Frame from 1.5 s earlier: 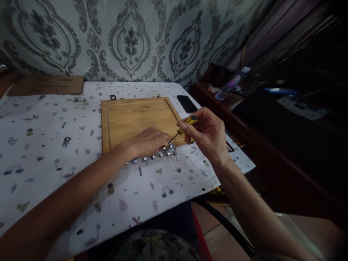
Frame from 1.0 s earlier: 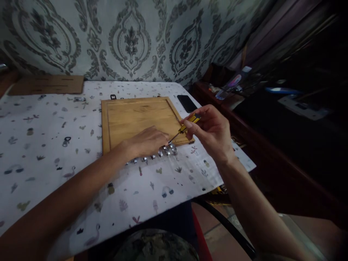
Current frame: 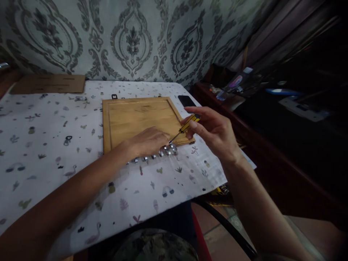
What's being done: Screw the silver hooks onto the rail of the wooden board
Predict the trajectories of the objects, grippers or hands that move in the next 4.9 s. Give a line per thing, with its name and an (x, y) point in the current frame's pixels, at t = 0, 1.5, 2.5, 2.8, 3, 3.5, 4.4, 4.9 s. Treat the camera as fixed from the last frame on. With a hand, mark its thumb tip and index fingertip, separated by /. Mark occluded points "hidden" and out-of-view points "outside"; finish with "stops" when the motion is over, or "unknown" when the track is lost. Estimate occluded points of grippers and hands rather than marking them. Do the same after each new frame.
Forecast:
yellow and black screwdriver: (185, 127) (191, 129) (187, 128) (186, 128) (186, 128) (183, 129) (192, 146) (187, 152)
right hand: (187, 124)/(186, 117) (193, 118)/(198, 123) (185, 121)/(194, 121) (184, 125)/(188, 117) (178, 128)/(189, 124) (177, 133)/(179, 128) (181, 135)/(188, 143) (170, 147)/(175, 151)

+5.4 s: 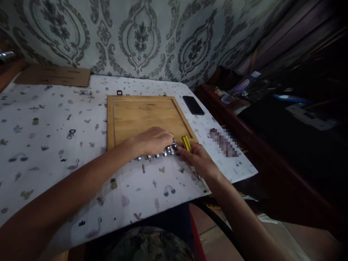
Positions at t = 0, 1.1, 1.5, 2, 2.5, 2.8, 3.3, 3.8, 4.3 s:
yellow and black screwdriver: (190, 152) (190, 151) (190, 151) (218, 135) (204, 132) (198, 130) (196, 129) (193, 128) (192, 129)
right hand: (174, 146)/(180, 153) (174, 146)/(181, 152) (175, 145)/(181, 152) (227, 122)/(213, 129) unknown

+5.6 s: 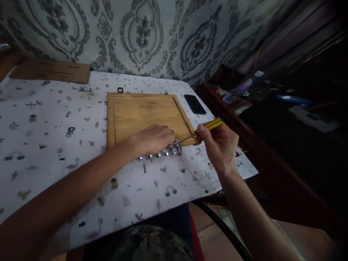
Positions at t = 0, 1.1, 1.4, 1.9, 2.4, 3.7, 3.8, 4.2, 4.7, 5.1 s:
yellow and black screwdriver: (200, 131) (201, 131) (199, 131) (199, 131) (206, 131) (189, 156) stops
silver hook rail: (157, 154) (156, 153) (156, 152) (170, 146) (171, 146) (173, 147) stops
left hand: (166, 141)/(165, 148) (171, 143)/(166, 149) (170, 143)/(168, 148) (179, 153)/(170, 147) (176, 152)/(167, 147) (178, 154)/(169, 147) (179, 155)/(169, 148) (181, 157)/(171, 147) stops
right hand: (198, 124)/(199, 131) (194, 131)/(190, 133) (191, 127)/(193, 134) (192, 127)/(192, 133) (203, 124)/(200, 134) (180, 149)/(181, 157) (180, 148)/(180, 157) (179, 146)/(181, 156) (179, 146)/(182, 156) (183, 145)/(185, 154)

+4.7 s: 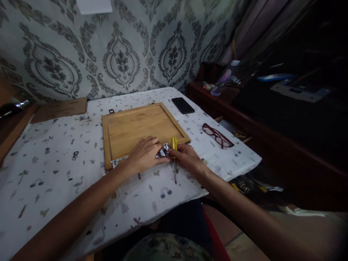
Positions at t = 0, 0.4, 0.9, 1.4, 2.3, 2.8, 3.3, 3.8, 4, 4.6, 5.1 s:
yellow and black screwdriver: (175, 155) (176, 155) (195, 135) (184, 132) (180, 131) (171, 131) (169, 132) (171, 132) (175, 132) (175, 134) (173, 134)
silver hook rail: (161, 153) (161, 152) (132, 159) stops
left hand: (169, 160)/(161, 152) (171, 159)/(160, 153) (171, 155)/(161, 153) stops
right hand: (165, 149)/(171, 158) (167, 148)/(172, 155) (193, 126)/(187, 134) (182, 126)/(179, 132) (176, 125)/(176, 132) (162, 127)/(169, 132) (172, 103)/(172, 127) (175, 101)/(177, 126) (185, 99)/(188, 125) (181, 104)/(188, 129) (176, 103)/(184, 126)

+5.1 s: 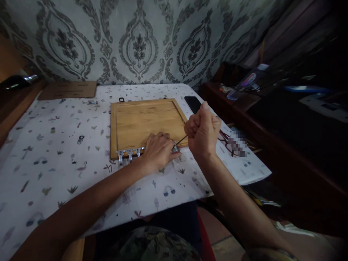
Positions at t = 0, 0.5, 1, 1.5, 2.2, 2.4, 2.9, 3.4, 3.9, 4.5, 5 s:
yellow and black screwdriver: (190, 133) (189, 132) (191, 133) (190, 132) (189, 130) (187, 130) (189, 130) (184, 127) (187, 124) (188, 126) (187, 128)
right hand: (203, 99)/(203, 126) (202, 99)/(202, 127) (205, 101)/(203, 127) (207, 97)/(205, 127) (203, 99)/(203, 127) (200, 100)/(201, 128) (204, 101)/(205, 127) (191, 97)/(197, 124) (201, 105)/(187, 119) (190, 123)/(186, 121) (177, 128)/(192, 128)

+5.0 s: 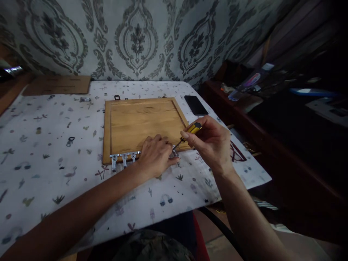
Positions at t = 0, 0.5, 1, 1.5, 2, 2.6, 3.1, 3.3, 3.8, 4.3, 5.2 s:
yellow and black screwdriver: (188, 134) (186, 136) (193, 137) (189, 139) (190, 140) (191, 133) (202, 137) (200, 137) (196, 136) (193, 135) (192, 135)
right hand: (177, 134)/(193, 134) (187, 133)/(181, 129) (193, 133)/(188, 121) (188, 134)/(189, 129) (184, 140)/(185, 137) (186, 126)/(189, 128) (206, 128)/(203, 130) (205, 127)/(203, 129) (198, 127)/(197, 128) (187, 127)/(196, 127) (204, 123)/(189, 120)

